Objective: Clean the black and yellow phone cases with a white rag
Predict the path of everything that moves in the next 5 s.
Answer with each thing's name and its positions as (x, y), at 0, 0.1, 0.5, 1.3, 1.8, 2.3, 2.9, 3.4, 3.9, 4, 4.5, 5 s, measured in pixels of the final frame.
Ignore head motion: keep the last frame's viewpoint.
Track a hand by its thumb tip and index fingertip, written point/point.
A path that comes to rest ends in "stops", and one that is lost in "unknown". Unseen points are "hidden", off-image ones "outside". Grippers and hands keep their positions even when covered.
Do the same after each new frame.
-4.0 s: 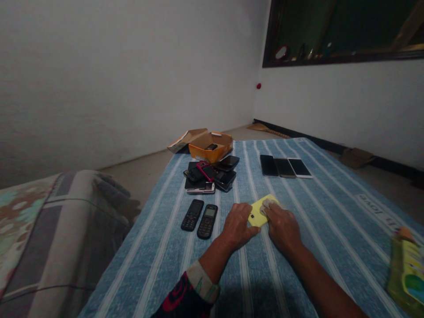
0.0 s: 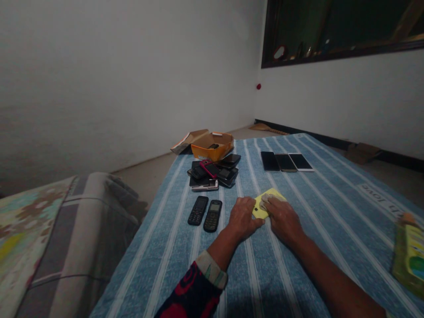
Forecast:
small white rag: (265, 202) (259, 204) (269, 198) (260, 205) (260, 204) (260, 204) (261, 203) (259, 204) (270, 197) (269, 197) (263, 200) (257, 199)
right hand: (273, 213)/(261, 204) (268, 216)/(257, 207) (277, 208)/(267, 201) (269, 216)/(258, 207) (268, 214)/(258, 206) (268, 215)/(257, 207) (269, 214)/(258, 207) (268, 213)/(257, 206) (276, 204)/(267, 198) (276, 206)/(266, 200) (271, 211)/(259, 202) (259, 207)/(252, 199)

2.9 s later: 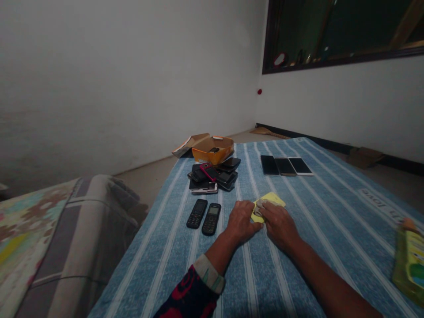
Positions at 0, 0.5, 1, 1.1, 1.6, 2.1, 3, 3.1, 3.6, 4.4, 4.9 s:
small white rag: (260, 208) (258, 208) (269, 201) (268, 201) (262, 204) (256, 203) (253, 193) (254, 193) (265, 191) (266, 193) (269, 198)
left hand: (261, 224)/(257, 213) (261, 224)/(257, 212) (261, 226)/(256, 213) (261, 225)/(256, 213) (258, 221)/(256, 211) (256, 219)/(256, 208) (255, 219)/(253, 198) (255, 219)/(253, 198) (255, 219)/(255, 202) stops
right hand: (268, 218)/(257, 211) (267, 217)/(256, 210) (276, 208)/(266, 202) (275, 211)/(265, 204) (271, 215)/(259, 206) (258, 211)/(251, 203) (253, 203)/(250, 202) (254, 202)/(250, 201) (266, 198)/(261, 194) (266, 204)/(260, 196) (273, 208)/(268, 198)

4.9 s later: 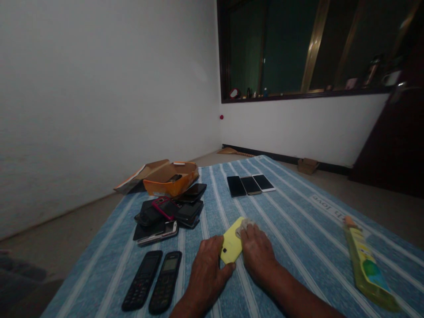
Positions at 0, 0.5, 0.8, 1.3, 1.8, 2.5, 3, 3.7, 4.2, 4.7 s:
small white rag: (242, 229) (242, 232) (242, 231) (231, 233) (236, 220) (223, 236) (222, 238) (222, 237) (223, 240) (229, 248)
left hand: (228, 264)/(227, 242) (228, 264)/(227, 242) (230, 264)/(228, 242) (230, 261)/(228, 243) (229, 262)/(227, 239) (225, 264)/(219, 231) (219, 266)/(219, 233) (221, 270)/(219, 238) (225, 267)/(220, 238) (225, 266)/(224, 238)
right hand: (248, 241)/(241, 229) (245, 247)/(239, 233) (246, 244)/(240, 232) (234, 250)/(226, 236) (238, 227)/(231, 225) (219, 255)/(210, 249) (215, 262)/(205, 264) (217, 261)/(209, 263) (226, 254)/(216, 248) (232, 247)/(225, 243)

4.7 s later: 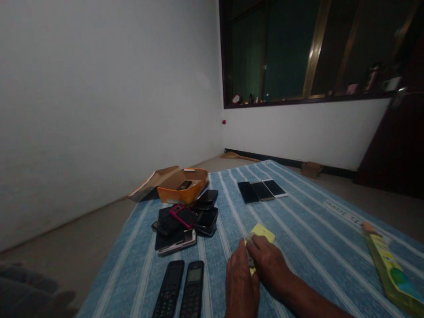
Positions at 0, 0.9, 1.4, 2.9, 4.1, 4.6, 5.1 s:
small white rag: (250, 254) hidden hidden (243, 236) (255, 226) (243, 248) (243, 252)
left hand: (248, 273)/(243, 244) (248, 265)/(235, 237) (244, 269)/(233, 239) (243, 270)/(234, 244) (243, 270)/(235, 244) (245, 271)/(238, 244) (245, 269)/(240, 246)
right hand: (252, 254)/(244, 249) (243, 260)/(231, 245) (243, 255)/(236, 253) (249, 251)/(243, 252) (260, 239)/(251, 238) (253, 268)/(243, 266) (255, 271)/(243, 270)

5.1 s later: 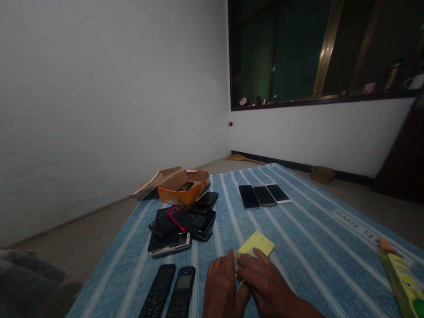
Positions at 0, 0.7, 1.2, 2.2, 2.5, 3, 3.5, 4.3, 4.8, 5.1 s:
small white rag: (238, 261) (243, 250) (234, 255) (238, 243) (252, 231) (257, 231) (262, 230) (258, 236) (237, 246) (250, 231)
left hand: (239, 280)/(235, 254) (240, 281)/(235, 253) (237, 280)/(230, 247) (241, 279)/(237, 249) (240, 280)/(236, 252) (238, 279)/(237, 252) (237, 277)/(233, 252) stops
right hand: (250, 284)/(236, 281) (252, 271)/(240, 267) (237, 276)/(225, 272) (244, 254)/(236, 252) (259, 239)/(247, 234) unknown

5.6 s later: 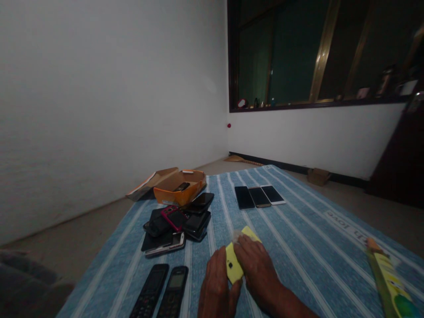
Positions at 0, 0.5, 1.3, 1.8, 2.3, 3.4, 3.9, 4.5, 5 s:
yellow smartphone: (240, 254) (241, 254) (242, 255) (242, 255) (242, 256) (243, 258) (248, 264) stops
small white rag: (238, 238) (228, 241) (242, 232) (251, 226) (251, 227) (227, 250) (232, 258) (227, 261) (227, 264)
left hand: (229, 277)/(225, 250) (228, 277)/(226, 250) (229, 277)/(229, 251) (229, 278)/(229, 251) (228, 278)/(228, 250) (231, 283)/(224, 247) (229, 293)/(225, 251) (232, 287)/(224, 251) (232, 291)/(224, 252)
right hand: (239, 260)/(230, 249) (234, 261)/(224, 252) (237, 246)/(230, 247) (254, 232)/(244, 226) (252, 231)/(244, 225) (235, 268)/(221, 255) (239, 272)/(227, 256) (231, 282)/(214, 268) (231, 282)/(212, 268)

